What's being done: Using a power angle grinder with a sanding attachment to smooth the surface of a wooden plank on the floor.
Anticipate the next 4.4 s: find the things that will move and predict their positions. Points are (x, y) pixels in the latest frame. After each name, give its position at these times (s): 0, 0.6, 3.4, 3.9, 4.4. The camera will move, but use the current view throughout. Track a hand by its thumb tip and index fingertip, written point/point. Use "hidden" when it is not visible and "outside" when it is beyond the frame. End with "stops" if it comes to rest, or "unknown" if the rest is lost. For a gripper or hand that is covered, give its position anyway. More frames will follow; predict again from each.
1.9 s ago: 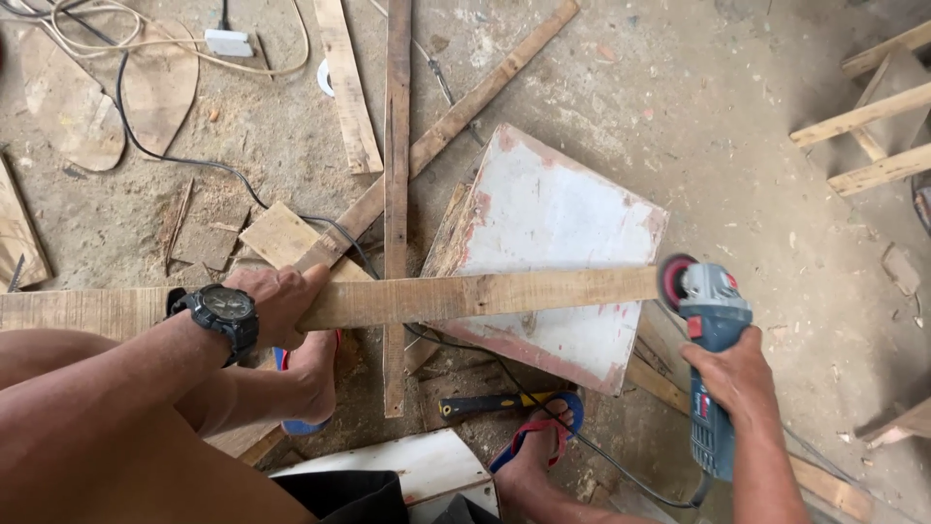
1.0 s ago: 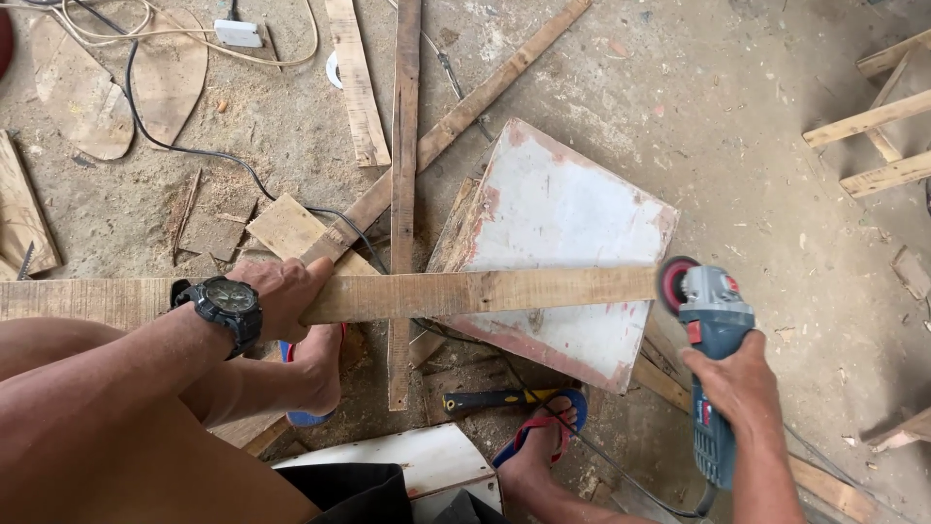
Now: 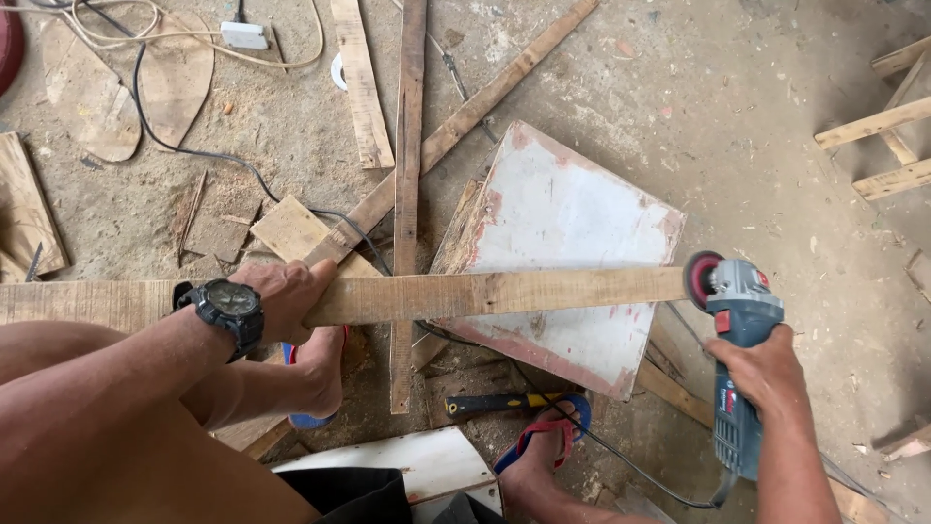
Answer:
blue angle grinder with sanding disc: (742, 338) (743, 360) hidden hidden (720, 452)
long wooden plank with a knot: (356, 300) (368, 294) (523, 309) (544, 307) (555, 296)
left hand: (304, 319)/(310, 289) (300, 319)/(307, 286) (544, 301)/(513, 305) (572, 348)/(566, 339) (268, 265)/(278, 196)
right hand: (709, 343)/(757, 343) (709, 365)/(758, 364) unknown

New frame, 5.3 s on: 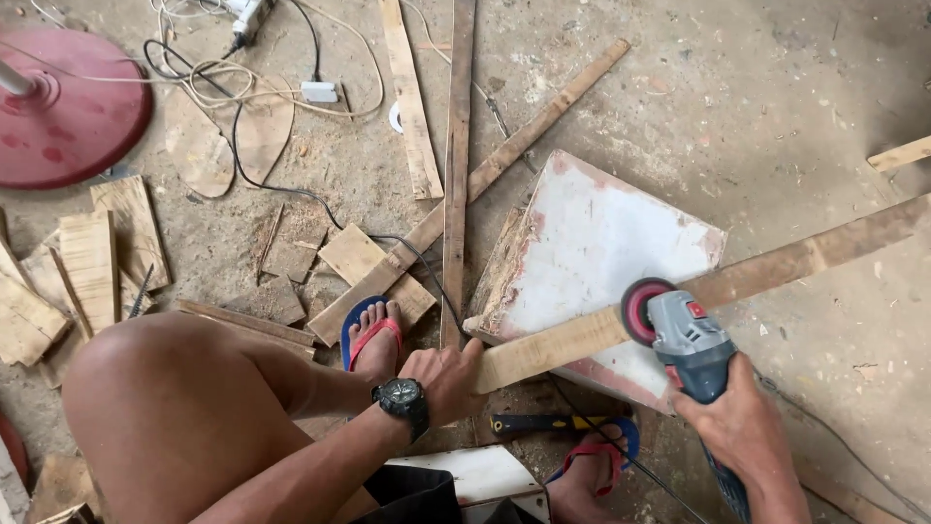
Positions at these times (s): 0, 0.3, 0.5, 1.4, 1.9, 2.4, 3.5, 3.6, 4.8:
blue angle grinder with sanding disc: (698, 364) (708, 367) (756, 364) (763, 361) (689, 358) (698, 375) (732, 338) (723, 344) (742, 341)
long wooden plank with a knot: (713, 288) (703, 287) (691, 289) (694, 282) (692, 281) (688, 283) (660, 292) (716, 269) (741, 262)
right hand: (679, 402)/(713, 373) (683, 394)/(724, 370) (725, 382)/(772, 369) (730, 373)/(778, 361) (672, 390)/(709, 356) (673, 413)/(720, 374) (708, 358)/(751, 338) (696, 368)/(738, 343) (712, 364)/(756, 337)

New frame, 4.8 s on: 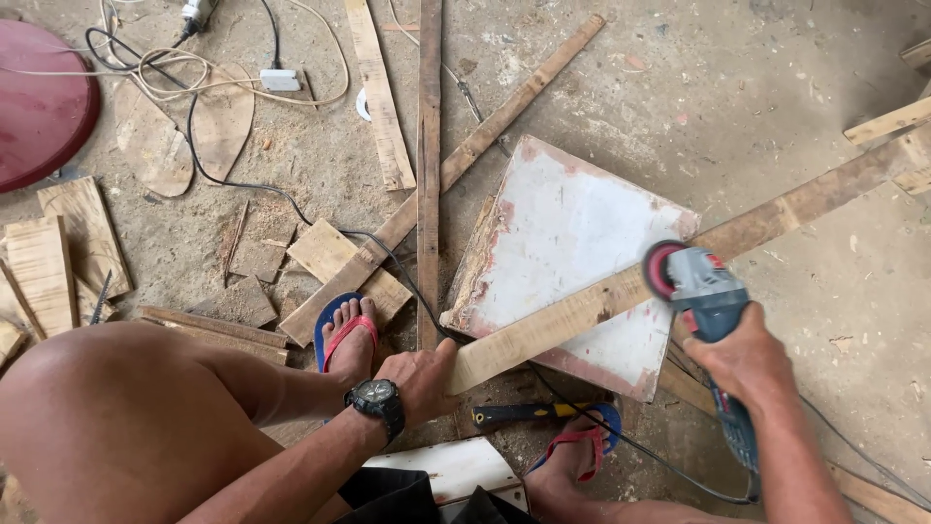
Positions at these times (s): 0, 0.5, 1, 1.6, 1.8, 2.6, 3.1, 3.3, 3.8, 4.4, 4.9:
blue angle grinder with sanding disc: (717, 323) (664, 356) (707, 357) (694, 361) (646, 365) (647, 296) (686, 300) (643, 295) (682, 300) (647, 305) (696, 315)
long wooden plank with a knot: (713, 245) (673, 259) (665, 262) (665, 264) (668, 257) (559, 264) (562, 258) (564, 255) (567, 247) (540, 272) (537, 285)
left hand: (443, 398)/(443, 364) (445, 396)/(440, 363) (445, 391)/(441, 362) (443, 389)/(440, 359) (440, 390)/(438, 360) (310, 336)/(318, 304) (329, 364)/(328, 303) (355, 340)/(360, 307) (388, 321)/(392, 276) (396, 300)/(397, 282) (388, 319)/(388, 305)
right hand: (688, 348)/(731, 319) (645, 392)/(691, 351) (681, 386)/(727, 362) (666, 387)/(711, 362) (631, 398)/(668, 356) (634, 328)/(672, 296) (665, 328)/(709, 299) (632, 331)/(670, 294) (662, 324)/(702, 299) (633, 336)/(672, 303) (668, 333)/(712, 317)

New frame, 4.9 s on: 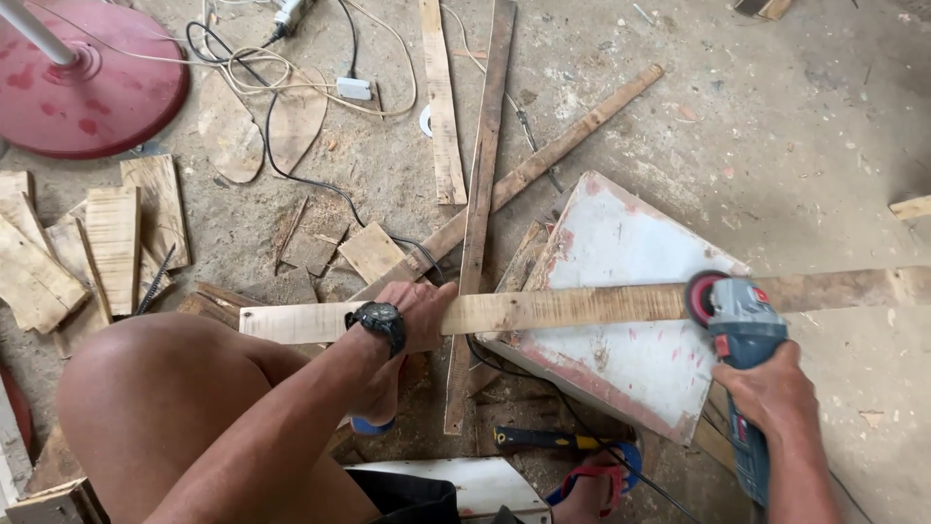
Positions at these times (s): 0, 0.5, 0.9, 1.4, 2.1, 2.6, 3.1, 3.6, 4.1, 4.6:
blue angle grinder with sanding disc: (748, 357) (699, 342) (655, 339) (724, 342) (726, 351) (687, 356) (718, 361) (753, 374) (719, 347) (709, 333)
long wooden plank with a knot: (589, 306) (579, 304) (568, 305) (570, 303) (578, 303) (582, 299) (583, 301) (580, 305) (579, 303) (576, 299)
right hand: (716, 371)/(763, 362) (676, 371)/(721, 348) (638, 373)/(681, 339) (693, 365)/(741, 343) (698, 374)/(746, 355) (664, 385)/(709, 358) (690, 384)/(737, 364) (721, 391)/(770, 379) (693, 367)/(739, 347) (689, 362)/(734, 332)

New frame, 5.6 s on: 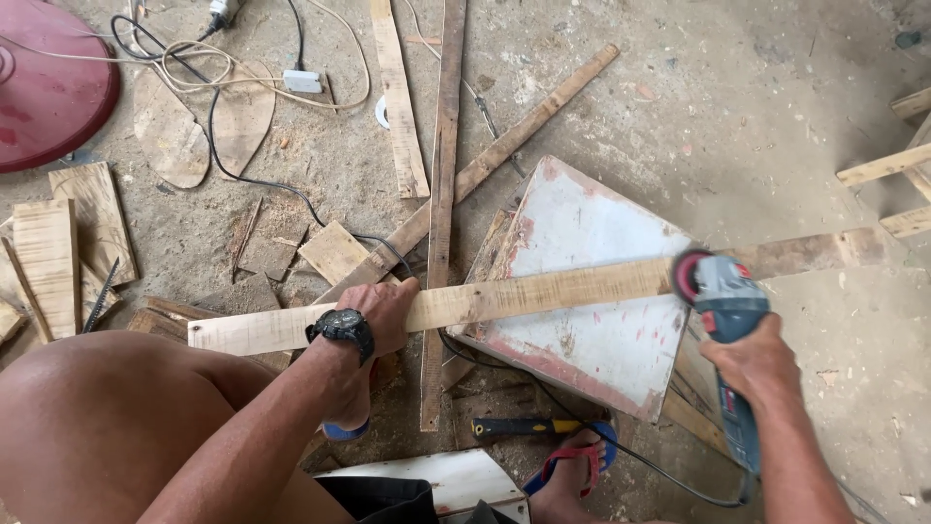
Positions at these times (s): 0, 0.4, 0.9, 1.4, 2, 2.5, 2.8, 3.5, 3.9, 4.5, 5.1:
blue angle grinder with sanding disc: (733, 332) (703, 334) (717, 344) (715, 330) (656, 323) (588, 323) (686, 335) (813, 486) outside (854, 447) (651, 355)
long wooden plank with a knot: (541, 293) (538, 292) (532, 294) (546, 292) (536, 295) (511, 297) (524, 298) (502, 304) (500, 306) (382, 285) (398, 305)
left hand: (399, 321)/(404, 304) (395, 323)/(402, 304) (395, 323)/(403, 304) (397, 312)/(403, 301) (398, 307)/(399, 301) (393, 321)/(400, 306) (386, 336)/(391, 305) (455, 349)/(457, 289) (444, 334)/(476, 287) (365, 306)/(380, 273) (413, 337)/(409, 289)
right hand: (707, 348)/(750, 328) (682, 357)/(724, 335) (693, 361)/(735, 343) (687, 349)/(733, 330) (635, 350)/(677, 321) (576, 353)/(613, 325) (657, 361)/(698, 338) (846, 476)/(796, 451) outside/(884, 496) (826, 455)/(802, 445) (631, 388)/(675, 367)

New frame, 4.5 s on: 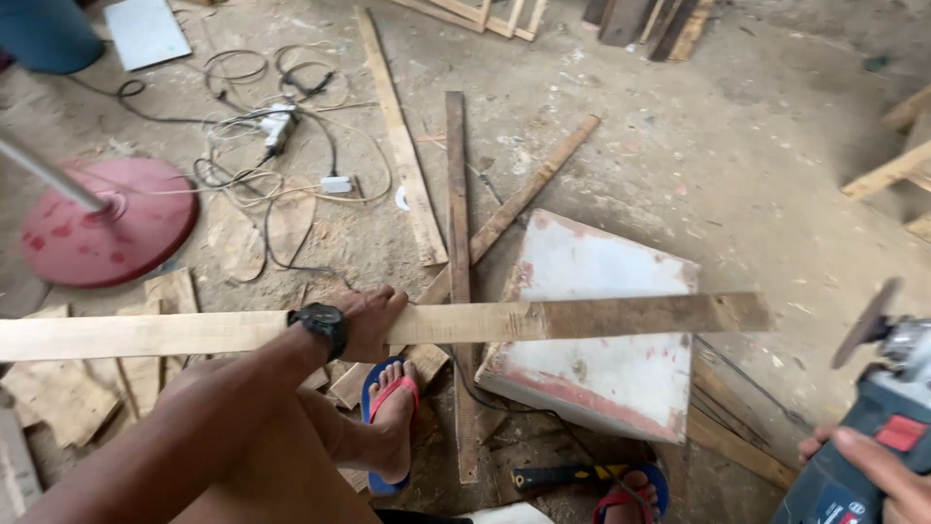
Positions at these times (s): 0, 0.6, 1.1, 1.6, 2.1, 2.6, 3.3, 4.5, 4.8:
blue angle grinder with sanding disc: (873, 429) (649, 361) (696, 359) (635, 357) (634, 364) (696, 355) (683, 341) (640, 335) (702, 328)
long wooden plank with a knot: (400, 325) (417, 343) (422, 345) (420, 349) (418, 350) (419, 351) (420, 349) stops
left hand: (387, 344)/(398, 315) (431, 370)/(425, 329) (417, 367)/(421, 335) (416, 368)/(419, 338) stops
right hand: (846, 441)/(824, 437) (634, 394)/(674, 370) (667, 379)/(717, 368) (619, 389)/(658, 358) (616, 392)/(657, 362) (665, 377)/(711, 358) (656, 361)/(701, 340) (618, 356)/(658, 332) (673, 348)/(719, 330)

